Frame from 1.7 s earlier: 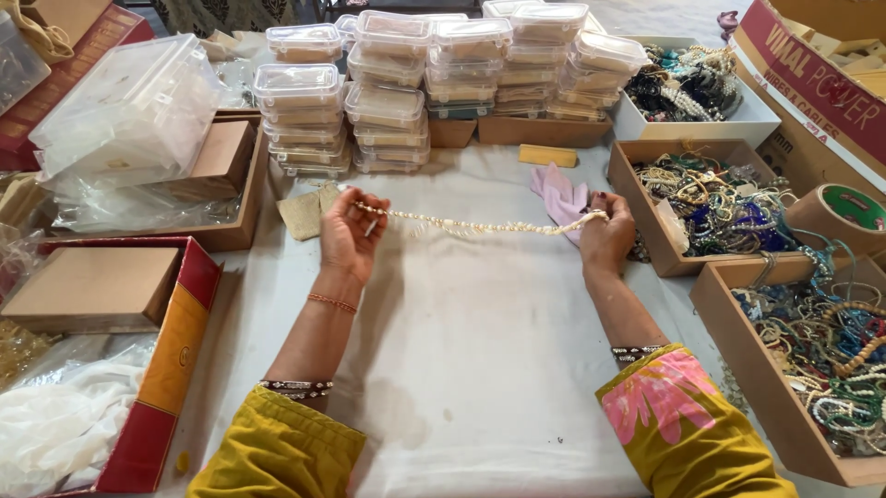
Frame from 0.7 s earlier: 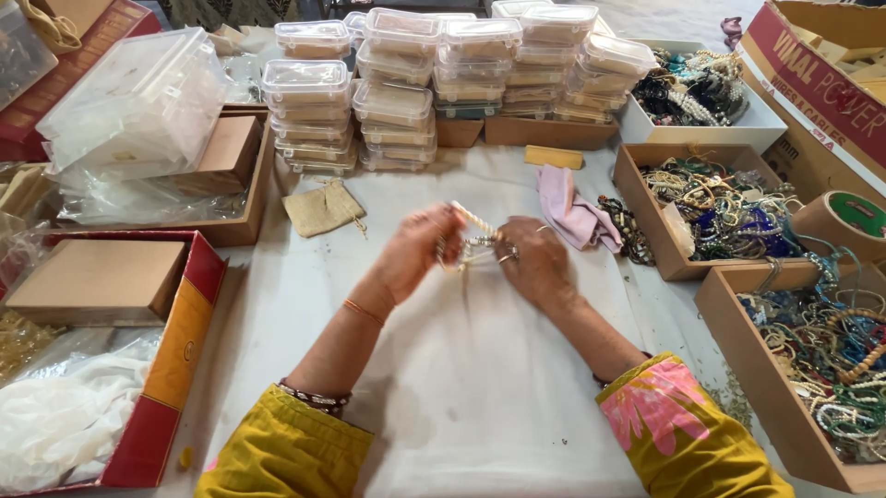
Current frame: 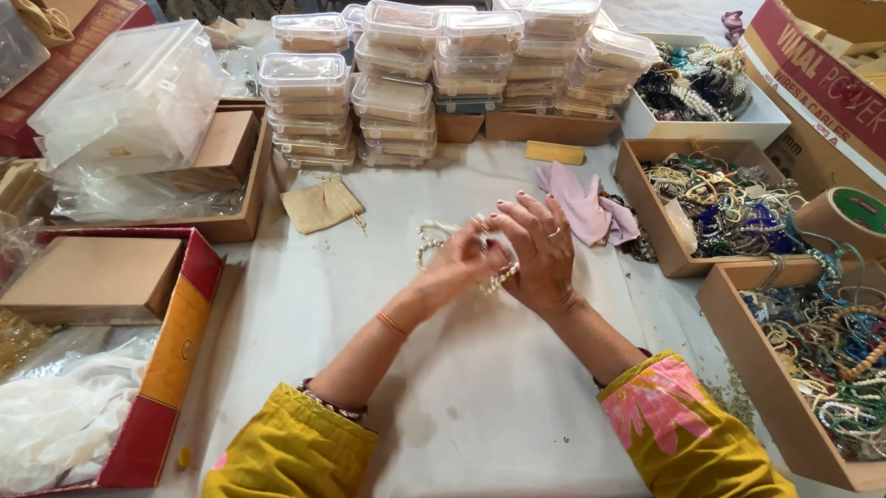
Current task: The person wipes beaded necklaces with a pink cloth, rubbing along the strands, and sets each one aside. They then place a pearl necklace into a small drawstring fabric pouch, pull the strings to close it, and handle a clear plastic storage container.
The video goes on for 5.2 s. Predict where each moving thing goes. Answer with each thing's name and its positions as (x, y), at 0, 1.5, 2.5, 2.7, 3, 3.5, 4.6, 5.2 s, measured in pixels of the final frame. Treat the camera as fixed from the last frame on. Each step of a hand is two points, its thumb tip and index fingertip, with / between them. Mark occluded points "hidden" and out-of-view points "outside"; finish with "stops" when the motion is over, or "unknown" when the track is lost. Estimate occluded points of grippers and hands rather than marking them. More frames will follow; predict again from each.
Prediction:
pearl bead necklace: (478, 252) (489, 261) (467, 270) (468, 271) (478, 261) (489, 236) (489, 264) (489, 261)
left hand: (496, 250)/(499, 228) (503, 275)/(505, 233) (477, 250)/(482, 228) (480, 261)/(478, 235) (488, 269)/(473, 221) (468, 247)/(465, 225) (455, 272)/(458, 257) (448, 243)/(443, 219)
right hand: (499, 239)/(500, 214) (493, 245)/(495, 223) (469, 278)/(457, 246) (480, 275)/(466, 253) (489, 252)/(484, 235) (528, 233)/(523, 202) (519, 256)/(510, 239) (447, 306)/(442, 279)

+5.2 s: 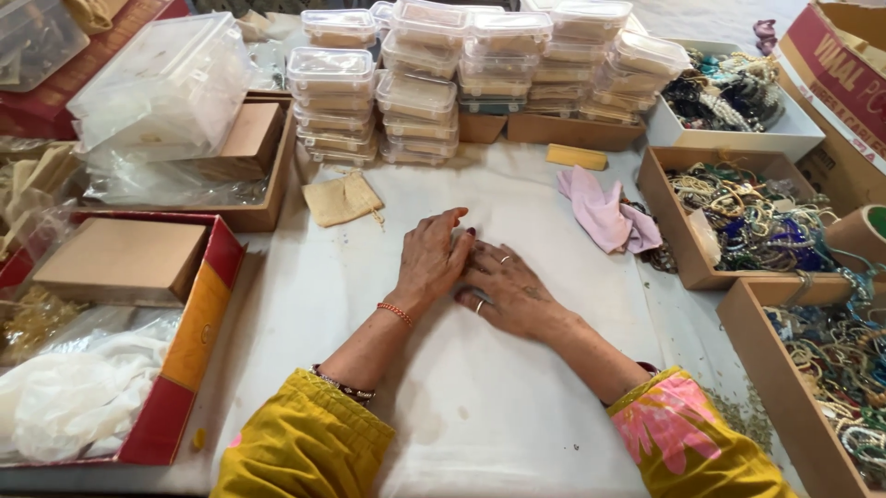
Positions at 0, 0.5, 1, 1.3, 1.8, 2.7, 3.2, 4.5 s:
pearl bead necklace: (506, 255) (506, 252) (501, 249) (498, 261) (457, 236) (499, 253) (474, 262) (475, 287)
left hand: (466, 236)/(461, 212) (397, 227)/(384, 217) (484, 229)/(493, 232) (477, 229)/(524, 252) (437, 203)/(467, 214) (455, 223)/(485, 234) (454, 221)/(486, 237) (368, 123)/(368, 103)
right hand: (462, 298)/(459, 271) (501, 252)/(510, 246) (496, 234)/(510, 239) (496, 234)/(509, 237) (519, 221)/(491, 230) (535, 216)/(491, 232) (520, 219)/(499, 225) (455, 267)/(464, 290)

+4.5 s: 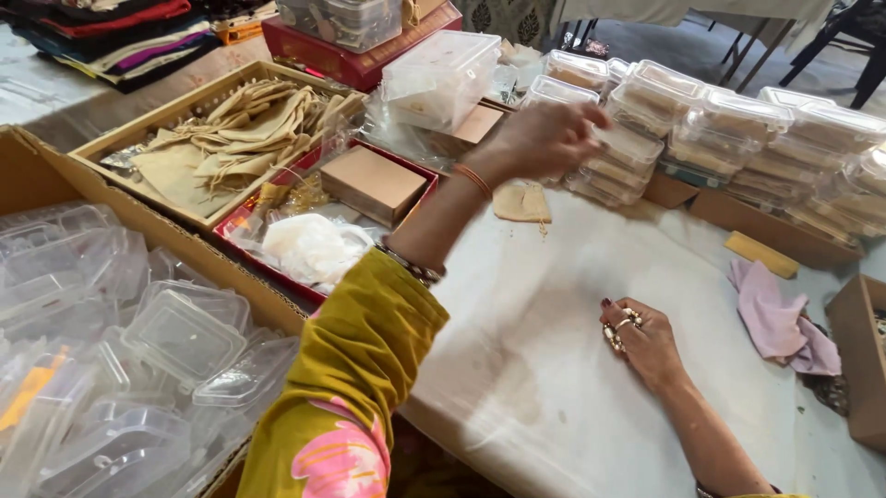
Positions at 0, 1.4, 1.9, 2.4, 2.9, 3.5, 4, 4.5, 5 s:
beige drawstring fabric pouch: hidden (272, 105) (256, 80) (356, 72) (573, 219) (538, 343) (541, 346) (536, 348) (542, 327)
left hand: (603, 148)/(607, 132) (285, 112)/(288, 119) (251, 93)/(249, 77) (345, 43)/(357, 19) (580, 190)/(595, 199) (562, 354)/(582, 293) (590, 317)/(579, 308) (583, 320)/(569, 313) (595, 307)/(604, 289)
right hand: (607, 302)/(604, 327) (598, 313)/(596, 333) (597, 315)/(595, 336) (597, 318)/(596, 336) (591, 319)/(591, 337) (591, 315)/(589, 334) (589, 317)/(588, 332) (588, 317)/(588, 333) (595, 311)/(594, 323)

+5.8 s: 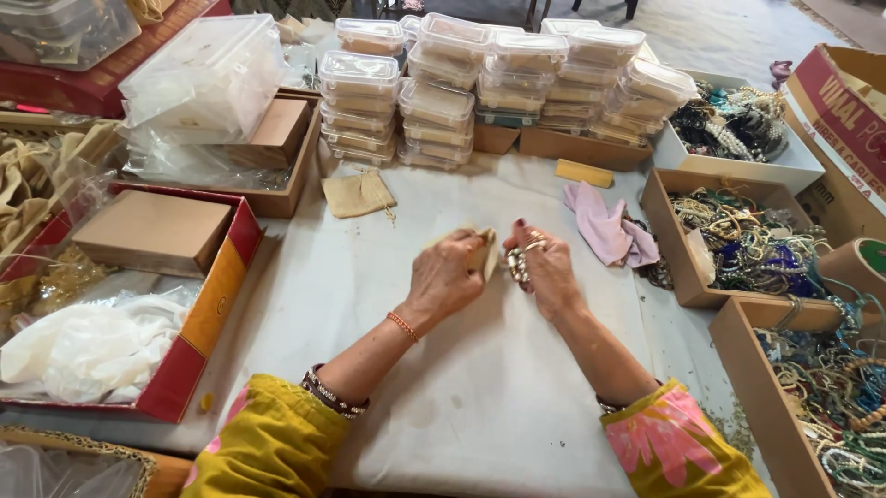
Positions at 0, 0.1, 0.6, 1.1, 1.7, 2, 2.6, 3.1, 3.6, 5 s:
pearl bead necklace: (518, 266) (525, 261) (508, 273) (481, 243) hidden hidden hidden hidden hidden hidden
left hand: (477, 266)/(485, 247) (500, 277)/(500, 265) (510, 298)/(503, 287) (484, 266)/(485, 228) (465, 249)/(496, 209) (458, 237)/(488, 214) (480, 245)/(483, 238) (473, 230)/(478, 230) (480, 264)/(489, 250) (461, 249)/(472, 247)
right hand: (515, 230)/(504, 248) (537, 216)/(520, 241) (531, 228)/(513, 247) (505, 272)/(483, 254) (517, 263)/(517, 220) (497, 268)/(494, 245) (503, 248)/(496, 235) (500, 251)/(495, 237) (505, 259)/(502, 239) (509, 271)/(500, 257)

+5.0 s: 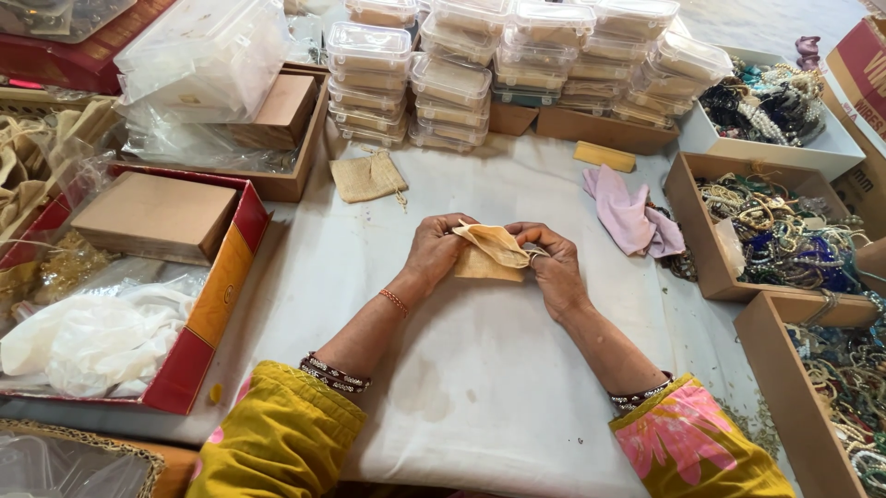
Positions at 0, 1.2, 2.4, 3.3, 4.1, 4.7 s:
beige drawstring fabric pouch: (490, 253) (498, 242) (506, 247) (497, 256) (507, 259) (507, 284)
left hand: (473, 236)/(485, 234) (479, 228)/(488, 211) (495, 243)/(491, 212) (455, 232)/(455, 223) (479, 236)/(486, 235) (447, 261)/(445, 252)
right hand: (523, 260)/(515, 246) (524, 230)/(527, 222) (531, 229)/(528, 226) (533, 235)/(532, 227) (537, 239)/(528, 228) (542, 254)/(534, 264)

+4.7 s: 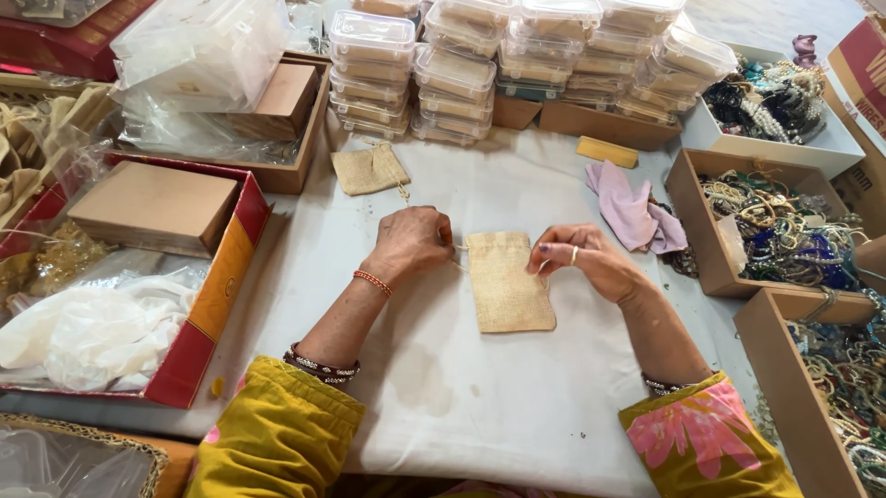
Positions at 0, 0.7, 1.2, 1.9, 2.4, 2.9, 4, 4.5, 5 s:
beige drawstring fabric pouch: (508, 282) (510, 284) (513, 285) (516, 286) (516, 289) (517, 279) (501, 266) (496, 267) (489, 263)
left hand: (448, 259)/(445, 249) (470, 236)/(475, 227) (484, 265)/(487, 251) (481, 254)/(488, 247) (483, 263)/(472, 243) (499, 260)/(494, 218) (468, 242)/(477, 238) (481, 239)/(478, 226) (459, 236)/(468, 218)
right hand: (545, 252)/(535, 262) (558, 292)/(537, 276) (551, 255)/(547, 256) (540, 242)/(529, 233) (521, 257)/(526, 235) (534, 243)/(535, 233) (530, 263)/(524, 252) (517, 273)/(504, 253) (511, 271)/(497, 260)

